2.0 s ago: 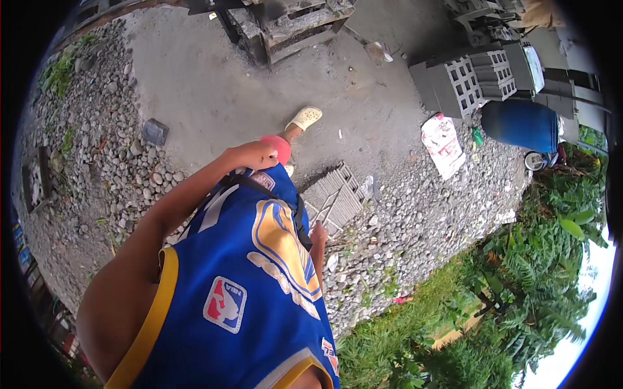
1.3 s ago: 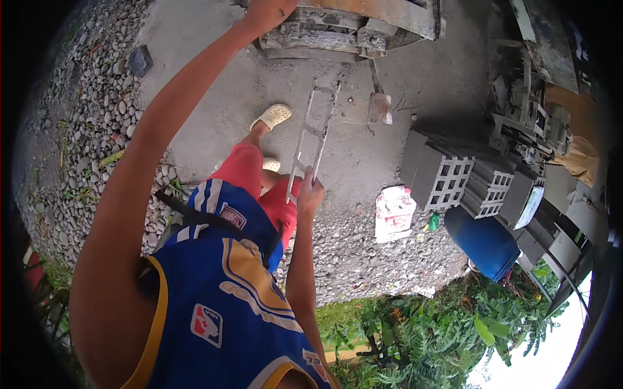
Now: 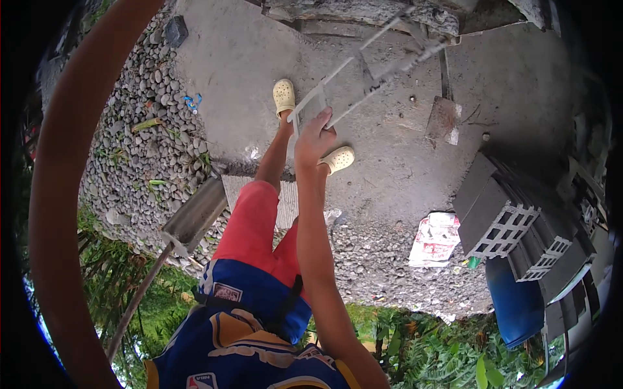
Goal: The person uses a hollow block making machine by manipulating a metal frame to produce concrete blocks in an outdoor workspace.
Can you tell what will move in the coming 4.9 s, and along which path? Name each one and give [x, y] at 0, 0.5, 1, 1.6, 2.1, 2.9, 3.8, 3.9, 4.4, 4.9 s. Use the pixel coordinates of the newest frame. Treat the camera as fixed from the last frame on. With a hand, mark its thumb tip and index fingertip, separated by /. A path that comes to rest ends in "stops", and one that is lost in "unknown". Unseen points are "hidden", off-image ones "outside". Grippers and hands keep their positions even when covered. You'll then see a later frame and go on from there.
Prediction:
ladder-shaped metal frame: [350, 86] [339, 73] [333, 78] [364, 104] [330, 78] [302, 75] [338, 80] [346, 93] [331, 70] [337, 80]
right hand: [328, 105]/[311, 119] [332, 101]/[319, 123] [327, 110]/[312, 137] [338, 124]/[313, 144] [317, 100]/[301, 120] [306, 95]/[288, 115] [327, 111]/[300, 133] [330, 104]/[304, 124] [326, 92]/[302, 112] [324, 104]/[299, 120]

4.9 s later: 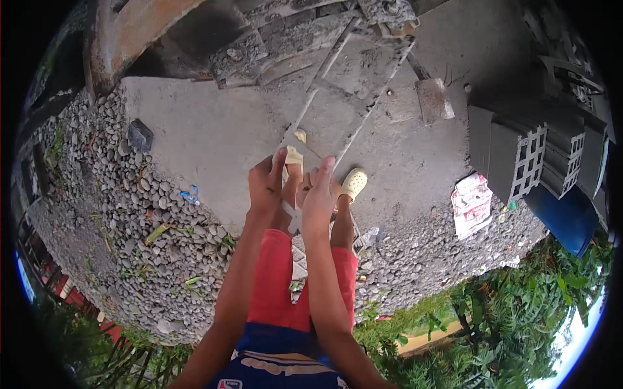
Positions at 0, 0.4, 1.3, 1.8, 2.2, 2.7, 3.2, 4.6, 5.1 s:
ladder-shaped metal frame: [328, 119] [338, 112] [312, 115] [320, 108] [323, 109] [324, 123] [329, 122] [283, 148] [306, 147]
left hand: [281, 147]/[272, 170] [288, 133]/[283, 152] [273, 142]/[272, 163] [286, 135]/[288, 154] [279, 137]/[284, 160] [300, 155]/[307, 174] [301, 156]/[303, 172] [264, 186]/[273, 202] [264, 186]/[269, 206]
right hand: [331, 152]/[315, 179] [342, 163]/[318, 186] [302, 149]/[291, 172] [313, 149]/[303, 180] [310, 155]/[297, 180] [325, 160]/[305, 184] [340, 166]/[314, 192] [305, 188]/[298, 210] [311, 199]/[302, 228]

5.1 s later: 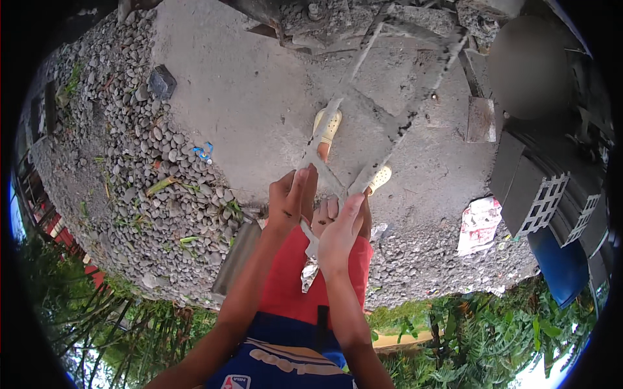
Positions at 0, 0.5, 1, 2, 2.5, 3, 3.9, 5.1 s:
ladder-shaped metal frame: [356, 136] [373, 142] [323, 128] [337, 148] [324, 131] [432, 109] [426, 114] [436, 82]
left hand: [301, 167]/[299, 188] [310, 158]/[301, 179] [292, 167]/[293, 191] [286, 184]/[290, 203] [291, 163]/[292, 185] [390, 136]/[389, 158] [378, 139]/[370, 158] [384, 107]/[365, 133]
right hand: [355, 193]/[337, 220] [367, 201]/[336, 218] [328, 170]/[319, 199] [338, 196]/[323, 224] [331, 170]/[320, 191] [410, 142]/[390, 156] [439, 152]/[402, 154] [446, 126]/[411, 137]

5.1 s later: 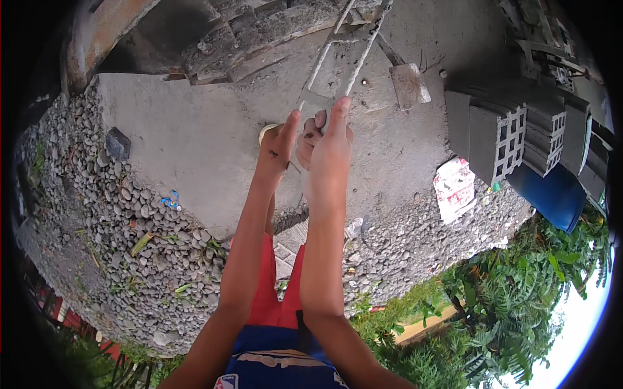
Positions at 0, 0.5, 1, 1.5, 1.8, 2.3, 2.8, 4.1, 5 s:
ladder-shaped metal frame: [332, 70] [332, 78] [339, 100] [357, 104] [368, 96] [361, 94] [364, 101] [370, 97] [362, 90]
left hand: [296, 112]/[287, 141] [293, 117]/[288, 142] [294, 137]/[288, 161] [305, 132]/[298, 158] [314, 136]/[311, 149] [311, 134]/[310, 152] [312, 139]/[307, 160] [336, 134]/[332, 157] [336, 133]/[334, 157]
right hand: [347, 105]/[319, 129] [346, 112]/[321, 136] [359, 138]/[330, 160] [372, 148]/[337, 167] [384, 138]/[350, 159] [385, 139]/[354, 158] [384, 141]/[356, 161] [378, 146]/[352, 162] [374, 129]/[355, 153]

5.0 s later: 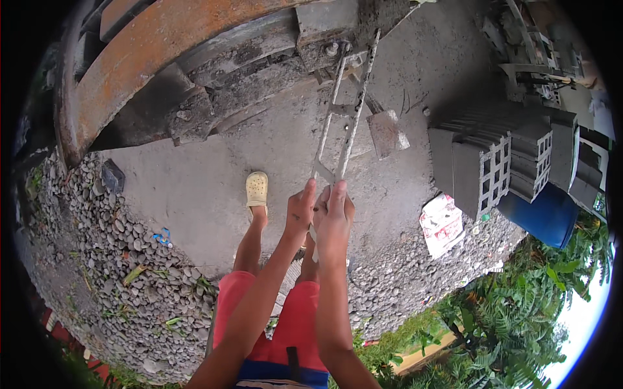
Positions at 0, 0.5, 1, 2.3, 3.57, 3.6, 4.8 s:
ladder-shaped metal frame: [337, 136] [342, 118] [325, 160] [237, 187] [299, 136] [310, 131] [278, 166]
left hand: [313, 179]/[311, 202] [306, 165]/[303, 189] [287, 193]/[287, 215] [218, 227]/[228, 247] [271, 179]/[278, 191] [283, 174]/[285, 188] [248, 203]/[259, 216]
right hand: [345, 179]/[327, 203] [358, 162]/[333, 183] [343, 205]/[320, 221] [266, 207]/[262, 236] [312, 166]/[300, 190] [326, 162]/[310, 187] [292, 196]/[285, 212]

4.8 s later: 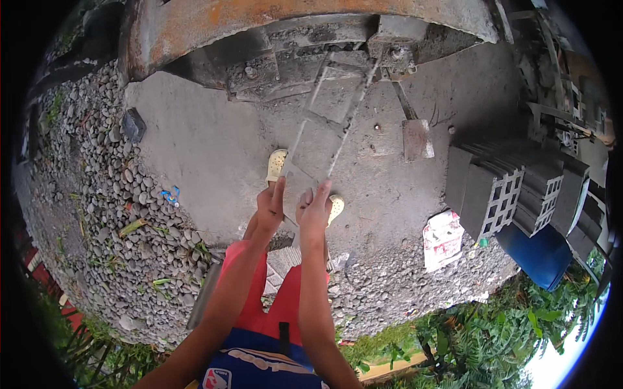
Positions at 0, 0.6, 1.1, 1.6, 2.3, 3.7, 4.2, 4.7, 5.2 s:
ladder-shaped metal frame: [317, 149] [326, 147] [404, 175] [484, 78] outside outside outside outside outside
left hand: [279, 177]/[285, 192] [285, 172]/[287, 185] [295, 200]/[304, 198] [203, 165]/[214, 172] [265, 60]/[282, 77] [214, 148]/[228, 159] outside [195, 15]/[216, 6] outside
right hand: [327, 178]/[315, 192] [329, 184]/[312, 196] [395, 239]/[377, 256] [495, 118]/[474, 151] outside unknown

